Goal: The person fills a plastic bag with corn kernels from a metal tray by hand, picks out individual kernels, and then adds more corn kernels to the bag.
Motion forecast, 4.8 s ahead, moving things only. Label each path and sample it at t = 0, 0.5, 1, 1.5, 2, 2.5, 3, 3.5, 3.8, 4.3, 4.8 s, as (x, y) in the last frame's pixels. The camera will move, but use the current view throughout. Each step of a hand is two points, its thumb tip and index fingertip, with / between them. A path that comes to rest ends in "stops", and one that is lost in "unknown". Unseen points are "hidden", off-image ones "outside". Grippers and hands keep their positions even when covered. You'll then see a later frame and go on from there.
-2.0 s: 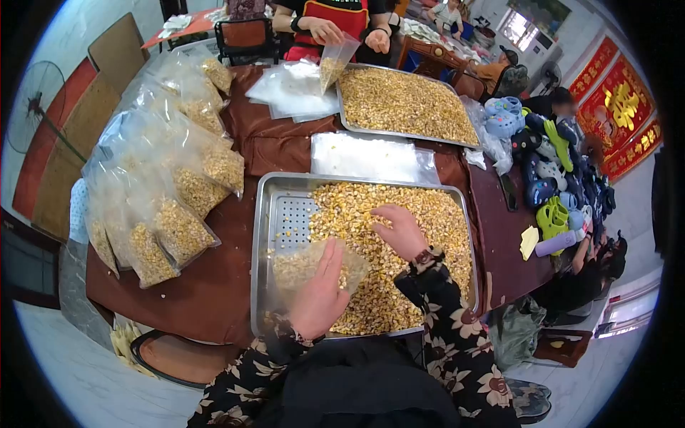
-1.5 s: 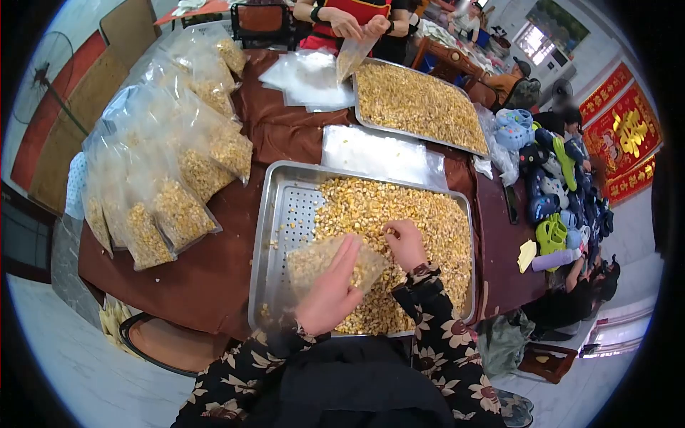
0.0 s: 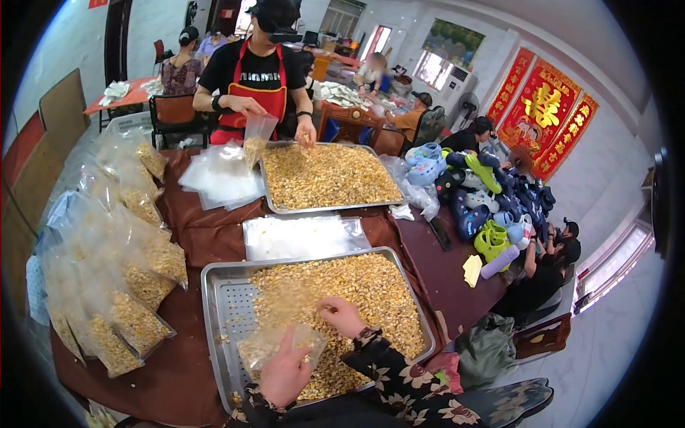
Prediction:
left hand: (306, 364)/(311, 349) (307, 356)/(304, 336) (310, 360)/(301, 328) (306, 359)/(302, 326) (302, 354)/(307, 329) stops
right hand: (321, 313)/(317, 306) (329, 321)/(322, 314) (312, 343)/(307, 334) (331, 326)/(331, 316) (332, 335)/(332, 324) (320, 351)/(312, 340) (334, 349)/(336, 330) (340, 334)/(337, 332) (320, 356)/(316, 350) (342, 359)/(346, 334) (345, 340)/(345, 332)

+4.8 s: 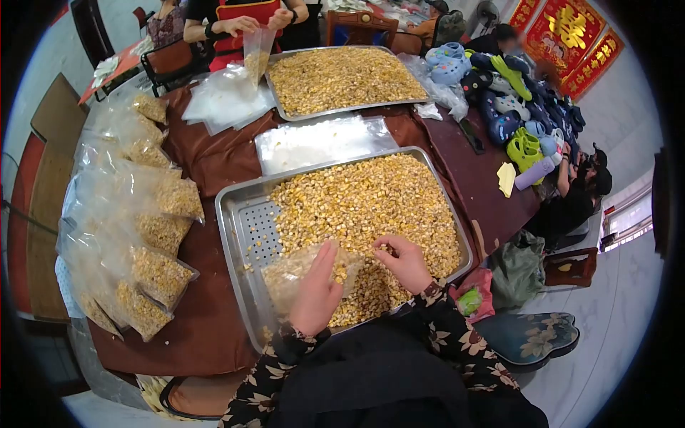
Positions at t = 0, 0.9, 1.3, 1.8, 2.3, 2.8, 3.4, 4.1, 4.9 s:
clear plastic bag of corn kernels: (305, 276) (319, 278) (323, 275) (306, 279) stops
right hand: (376, 255)/(376, 245) (377, 273)/(378, 247) (376, 251)/(375, 242) (360, 259)/(354, 245) (365, 261)/(361, 246) (352, 267)/(347, 257) (369, 271)/(370, 246) (358, 254)/(356, 243) (363, 263)/(363, 239)

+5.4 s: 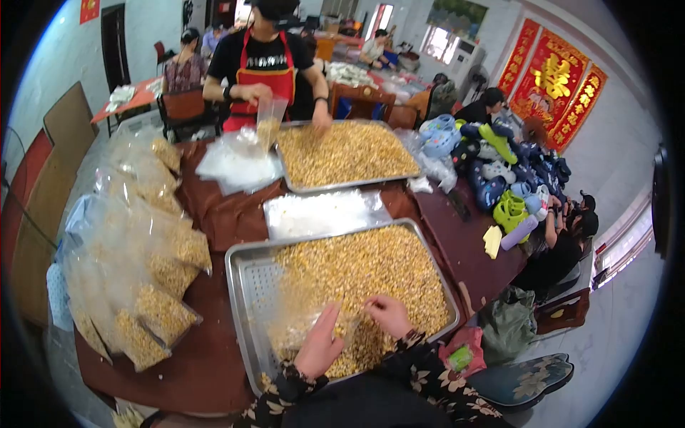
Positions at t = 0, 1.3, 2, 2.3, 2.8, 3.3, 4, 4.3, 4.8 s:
right hand: (367, 309)/(366, 304) (360, 302)/(357, 295) (354, 315)/(348, 306) (370, 325)/(370, 298) (372, 315)/(371, 309) (357, 316)/(351, 309) (368, 313)/(365, 302) (359, 315)/(357, 307) (362, 305)/(359, 296)

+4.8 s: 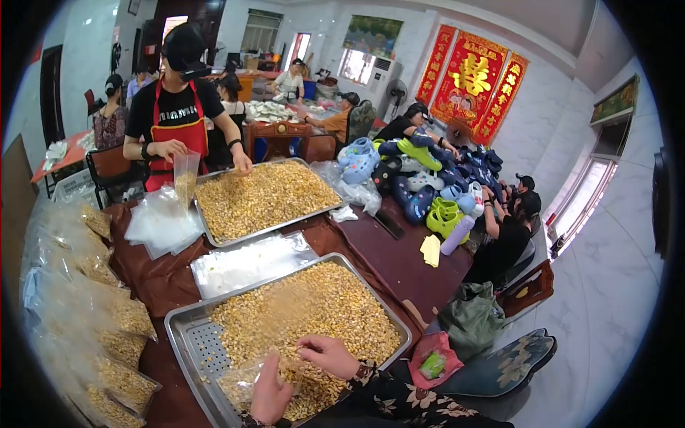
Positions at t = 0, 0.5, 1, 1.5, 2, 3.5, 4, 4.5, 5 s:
right hand: (299, 351)/(295, 343) (308, 364)/(302, 349) (296, 363)/(290, 356) (327, 374)/(324, 346) (315, 356)/(312, 350) (307, 355)/(307, 348) (299, 364)/(292, 356) (311, 372)/(307, 354) (302, 360)/(302, 350)

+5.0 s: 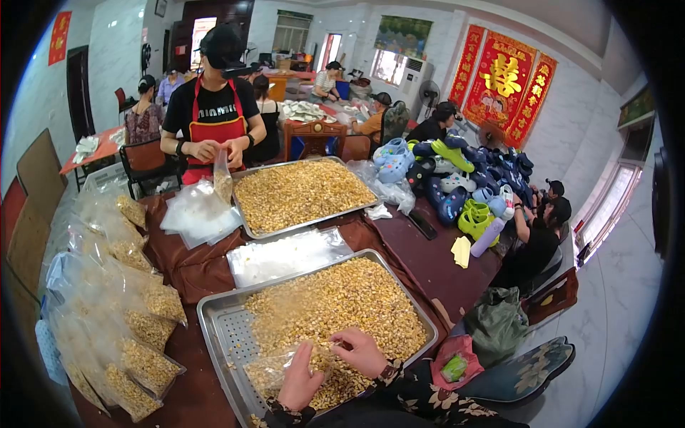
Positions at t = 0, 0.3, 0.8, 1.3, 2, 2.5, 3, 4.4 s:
right hand: (332, 348)/(333, 339) (322, 356)/(319, 345) (337, 362)/(331, 343) (338, 352)/(335, 342) (325, 362)/(320, 353) (346, 370)/(345, 346) (334, 353)/(332, 345) (339, 359)/(335, 345)

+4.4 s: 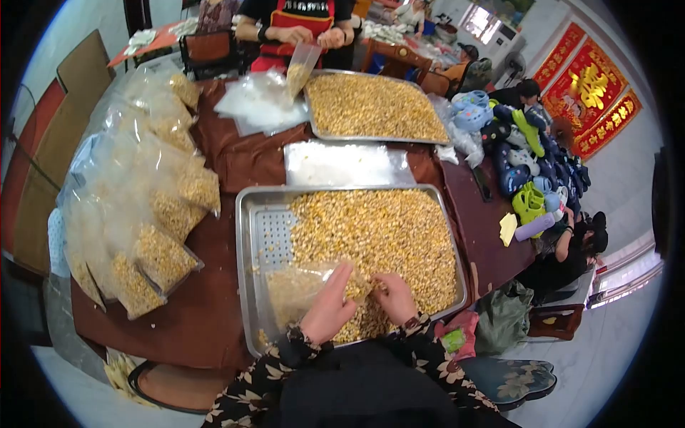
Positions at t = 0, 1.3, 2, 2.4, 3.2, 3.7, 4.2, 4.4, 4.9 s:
right hand: (374, 293)/(375, 276) (381, 286)/(382, 279) (371, 269)/(371, 249) (374, 283)/(373, 271) (377, 307)/(382, 281) (373, 288)/(373, 276) (362, 288)/(362, 273) (371, 285)/(374, 266) (367, 290)/(368, 275)

